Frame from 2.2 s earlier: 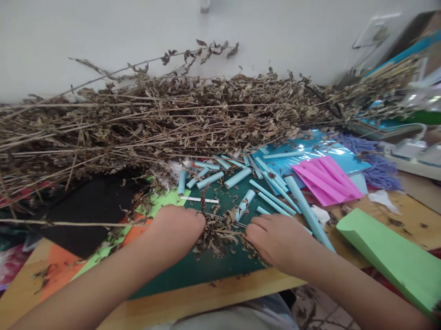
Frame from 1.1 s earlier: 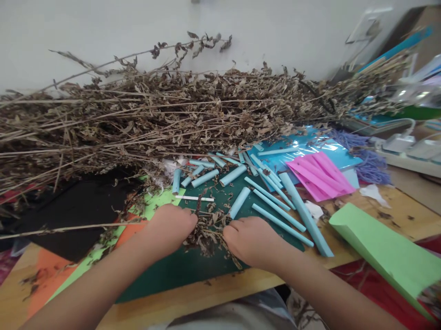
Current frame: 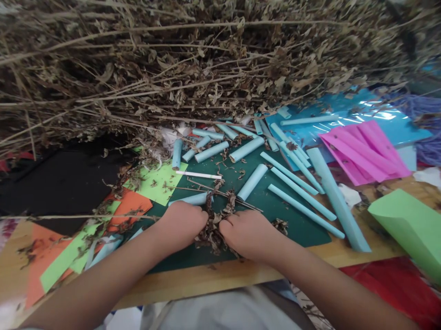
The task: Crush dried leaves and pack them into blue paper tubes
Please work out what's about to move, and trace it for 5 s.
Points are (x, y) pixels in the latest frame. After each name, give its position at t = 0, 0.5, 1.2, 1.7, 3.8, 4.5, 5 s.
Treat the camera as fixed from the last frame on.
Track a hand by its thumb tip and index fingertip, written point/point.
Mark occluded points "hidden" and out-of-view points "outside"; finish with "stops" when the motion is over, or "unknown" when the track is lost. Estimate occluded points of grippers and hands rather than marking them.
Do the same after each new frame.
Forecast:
long dried plant stem: (138, 216) (136, 219) (106, 241) (114, 246) hidden outside (50, 329)
clump of dried leaves: (212, 231) (219, 230) (239, 221) (239, 221) (264, 255) (300, 222) (300, 222)
left hand: (193, 224)/(197, 226) (199, 221)/(200, 223) (172, 228)/(169, 234) (177, 242)/(175, 246) unknown
right hand: (230, 231)/(230, 234) (231, 225)/(234, 230) (263, 195)/(251, 189) (207, 237)/(218, 234) (220, 257)/(206, 247) (185, 256)/(183, 260) (208, 272)/(215, 284)

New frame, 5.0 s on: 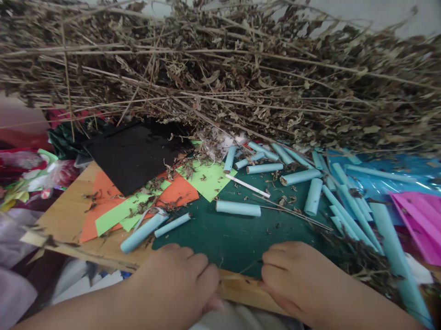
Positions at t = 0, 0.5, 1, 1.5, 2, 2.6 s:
long dried plant stem: (131, 268) (205, 263) (217, 266) (223, 262) (195, 242) (160, 240)
left hand: (204, 285)/(201, 289) (179, 260)/(187, 270) (193, 264)/(208, 261) (214, 264)/(221, 264) (195, 264)/(204, 265) (226, 245)/(223, 244)
right hand: (267, 280)/(277, 295) (304, 245)/(314, 275) (261, 236)/(250, 223) (262, 256)/(270, 267) (280, 242)/(289, 256) (301, 237)/(296, 242)

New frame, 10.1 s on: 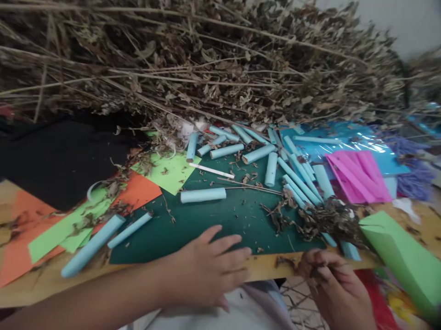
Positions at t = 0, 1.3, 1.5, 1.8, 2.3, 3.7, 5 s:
clump of dried leaves: (329, 221) (329, 221) (329, 221) (339, 217) (342, 214) (337, 219) (337, 219)
small wad of dried leaves: (314, 270) (195, 186) (196, 185) (193, 188) (197, 189) (193, 205) hidden
left hand: (238, 310)/(252, 274) (191, 172)/(196, 175) (185, 173)/(197, 175) (182, 173)/(196, 177) (189, 173)/(202, 179) (190, 180)/(198, 175) (257, 190)/(262, 144)
right hand: (325, 267)/(325, 264) (271, 216)/(285, 186) (266, 222)/(282, 195) (270, 203)/(282, 186) (280, 202)/(288, 197) (193, 213)/(185, 194) (272, 177)/(261, 133)

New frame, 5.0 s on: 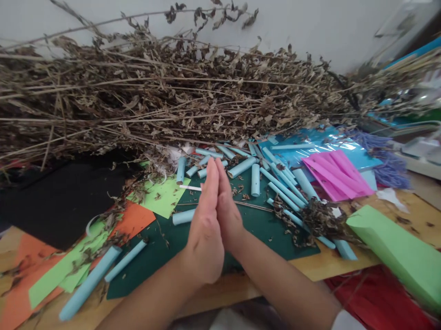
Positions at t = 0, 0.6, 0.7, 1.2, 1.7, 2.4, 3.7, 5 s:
clump of dried leaves: (321, 218) (321, 218) (321, 218) (321, 218) (321, 218) (321, 218) (328, 210) (204, 201)
small wad of dried leaves: hidden hidden (229, 203) (213, 213) (211, 215) (232, 213) hidden hidden
left hand: (204, 208)/(219, 168) (219, 196)/(229, 178) (219, 202)/(229, 180) (189, 193)/(206, 186) (178, 202)/(205, 183) (233, 227)/(238, 192) (231, 204)/(235, 192) (191, 179)/(198, 194)
right hand: (224, 195)/(217, 159) (235, 213)/(231, 164) (244, 201)/(242, 154) (259, 187)/(238, 163) (233, 201)/(219, 185) (241, 182)/(235, 201) (323, 206)/(317, 198) (207, 200)/(195, 185)

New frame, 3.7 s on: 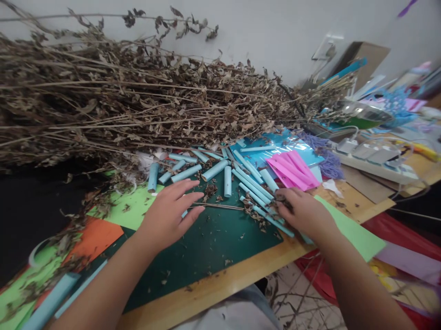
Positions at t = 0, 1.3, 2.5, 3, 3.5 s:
clump of dried leaves: (286, 204) (166, 211) hidden hidden hidden
left hand: (199, 209)/(204, 196) (156, 189)/(164, 203) (206, 190)/(207, 165) (208, 194)/(217, 190) (211, 181)/(203, 196)
right hand: (281, 201)/(277, 194) (170, 208)/(156, 195) (202, 167)/(201, 182) unknown

